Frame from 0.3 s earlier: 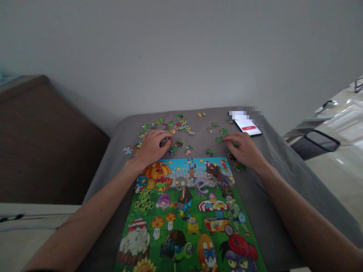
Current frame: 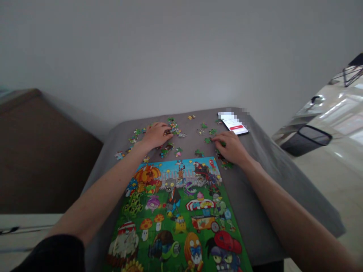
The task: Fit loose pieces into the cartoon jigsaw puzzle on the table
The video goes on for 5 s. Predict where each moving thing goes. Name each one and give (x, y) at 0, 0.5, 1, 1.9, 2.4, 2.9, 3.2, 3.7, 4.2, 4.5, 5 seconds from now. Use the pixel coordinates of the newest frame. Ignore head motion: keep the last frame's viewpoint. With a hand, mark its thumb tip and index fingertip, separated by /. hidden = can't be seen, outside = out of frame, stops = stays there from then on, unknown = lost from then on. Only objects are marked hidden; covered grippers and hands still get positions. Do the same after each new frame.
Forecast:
pale grey puzzle piece: (176, 131) (183, 151) (178, 181) (184, 182) (186, 179) stops
grey fence-pattern puzzle piece: (181, 135) (181, 135) (181, 135) (181, 135) (181, 135) (181, 136) (185, 144) (196, 155) (193, 174) (193, 175) (190, 177)
left hand: (172, 135)/(172, 131) (180, 155)/(178, 150) (176, 191)/(177, 180) (175, 195)/(186, 187) (180, 190)/(188, 177) (183, 137)/(183, 135) (186, 149)/(185, 143) (195, 158)/(193, 153) (194, 183)/(195, 177) (195, 190)/(195, 179) (190, 192)/(194, 184)
right hand: (217, 141)/(210, 142) (218, 139)/(211, 139) (217, 141)/(210, 141) (212, 145)/(207, 145) (201, 153)/(194, 152) (209, 146)/(202, 146) stops

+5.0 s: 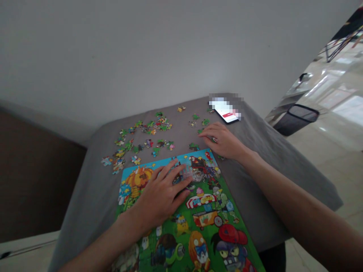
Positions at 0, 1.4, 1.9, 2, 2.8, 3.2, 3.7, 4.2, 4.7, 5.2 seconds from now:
grey-green puzzle piece: (192, 123) (192, 123) (192, 123) (192, 123) (192, 124) (186, 128) (174, 139) (166, 181) (167, 178) (173, 183)
left hand: (188, 190)/(192, 180) (149, 154)/(153, 146) (172, 127)/(164, 127) (172, 126)/(164, 126) (189, 130)/(193, 121) (188, 132)/(189, 128) (177, 140)/(180, 138) (172, 179)/(163, 184) (172, 172)/(165, 181) (165, 197)/(175, 190)
right hand: (204, 138)/(197, 139) (203, 140)/(197, 141) (206, 135)/(199, 137) (206, 133)/(199, 135) (216, 124)/(208, 125) (221, 120)/(214, 121) (221, 122)/(214, 123) (217, 125)/(211, 126) (213, 129)/(208, 130) (213, 129)/(206, 131)

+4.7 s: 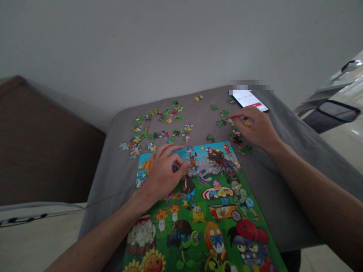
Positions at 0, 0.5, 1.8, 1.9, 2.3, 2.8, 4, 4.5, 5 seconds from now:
grey-green puzzle piece: (183, 166) (189, 172) (187, 171) (187, 171) (187, 171) hidden hidden hidden hidden
grey and white patterned puzzle piece: (229, 121) (229, 121) (228, 121) (228, 119) (223, 117) (170, 169) (174, 178) stops
left hand: (187, 161)/(180, 169) (181, 184)/(191, 178) (183, 184)/(187, 178) (183, 184)/(188, 175) (180, 176)/(188, 169) (168, 171)/(172, 154) (166, 169)/(170, 152) (150, 151)/(154, 141) (133, 141)/(139, 135)
right hand: (235, 119)/(228, 120) (235, 120)/(226, 121) (228, 121)/(228, 117) (228, 121)/(229, 116) (230, 118)/(221, 115) (179, 175)/(170, 169) (181, 185)/(173, 183) (188, 182)/(175, 177) (192, 180)/(181, 176)

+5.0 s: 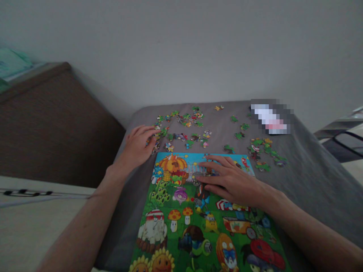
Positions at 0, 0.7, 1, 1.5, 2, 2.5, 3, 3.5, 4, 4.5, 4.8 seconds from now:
green and blue puzzle piece: (189, 143) (191, 143) (193, 150) (209, 200) (211, 198) (213, 203) (212, 204) (211, 206) (208, 203) stops
left hand: (154, 137)/(160, 132) (190, 147)/(188, 141) (189, 148)/(190, 148) (209, 199)/(213, 204) (207, 197)/(213, 198) (215, 201)/(219, 207) (222, 213)/(227, 210) (213, 229)/(223, 208) (220, 221)/(209, 197) stops
right hand: (207, 186)/(196, 179) (215, 167)/(207, 166) (221, 163)/(211, 162) (222, 161)/(212, 160) (222, 162)/(212, 161) stops

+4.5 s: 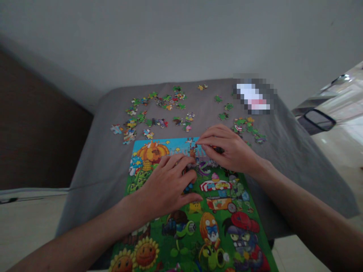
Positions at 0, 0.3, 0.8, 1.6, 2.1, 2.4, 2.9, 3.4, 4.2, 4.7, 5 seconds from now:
brown and pale blue puzzle piece: hidden hidden (126, 139) (126, 139) (126, 139) (126, 139) (127, 136) (146, 142) (196, 153) (194, 152) (192, 151)
left hand: (202, 202)/(192, 181) (201, 202)/(191, 182) (182, 160)/(176, 156) (145, 126)/(145, 114) (117, 121)/(127, 116) (131, 134)/(129, 128) (132, 139)/(132, 132) (152, 141)/(147, 141) (197, 149)/(203, 144) (189, 176)/(192, 161) (188, 174)/(193, 162)
right hand: (204, 147)/(195, 147) (204, 146)/(195, 148) (208, 140)/(199, 141) (210, 133)/(203, 135) (209, 135)/(203, 136) (209, 135)/(203, 136) (208, 136)/(202, 137) (209, 134)/(201, 135) (209, 135)/(200, 137) (211, 134)/(202, 137) (208, 139)/(200, 141)

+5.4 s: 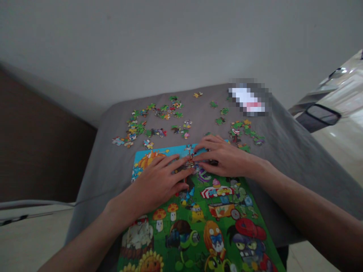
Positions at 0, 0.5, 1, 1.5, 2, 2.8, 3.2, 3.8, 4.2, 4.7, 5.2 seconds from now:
green and dark brown puzzle piece: (175, 130) (175, 130) (175, 130) (175, 130) (175, 130) (175, 130) (174, 129) (182, 171) (182, 207) (185, 222) (186, 223)
left hand: (188, 185)/(193, 171) (191, 186)/(194, 168) (187, 182)/(193, 167) (185, 178)/(188, 154) (178, 161)/(179, 141) (153, 142)/(155, 132) (176, 132)/(171, 124) (183, 179)/(183, 166) (185, 223)/(185, 204) (188, 250)/(186, 219) (191, 251)/(189, 218)
right hand: (201, 163)/(192, 163) (202, 154)/(195, 156) (202, 153)/(195, 154) (205, 148)/(198, 147) (206, 146)/(199, 148) (205, 146)/(198, 148) (205, 143)/(199, 145) (210, 140)/(203, 142) (209, 140)/(203, 143) stops

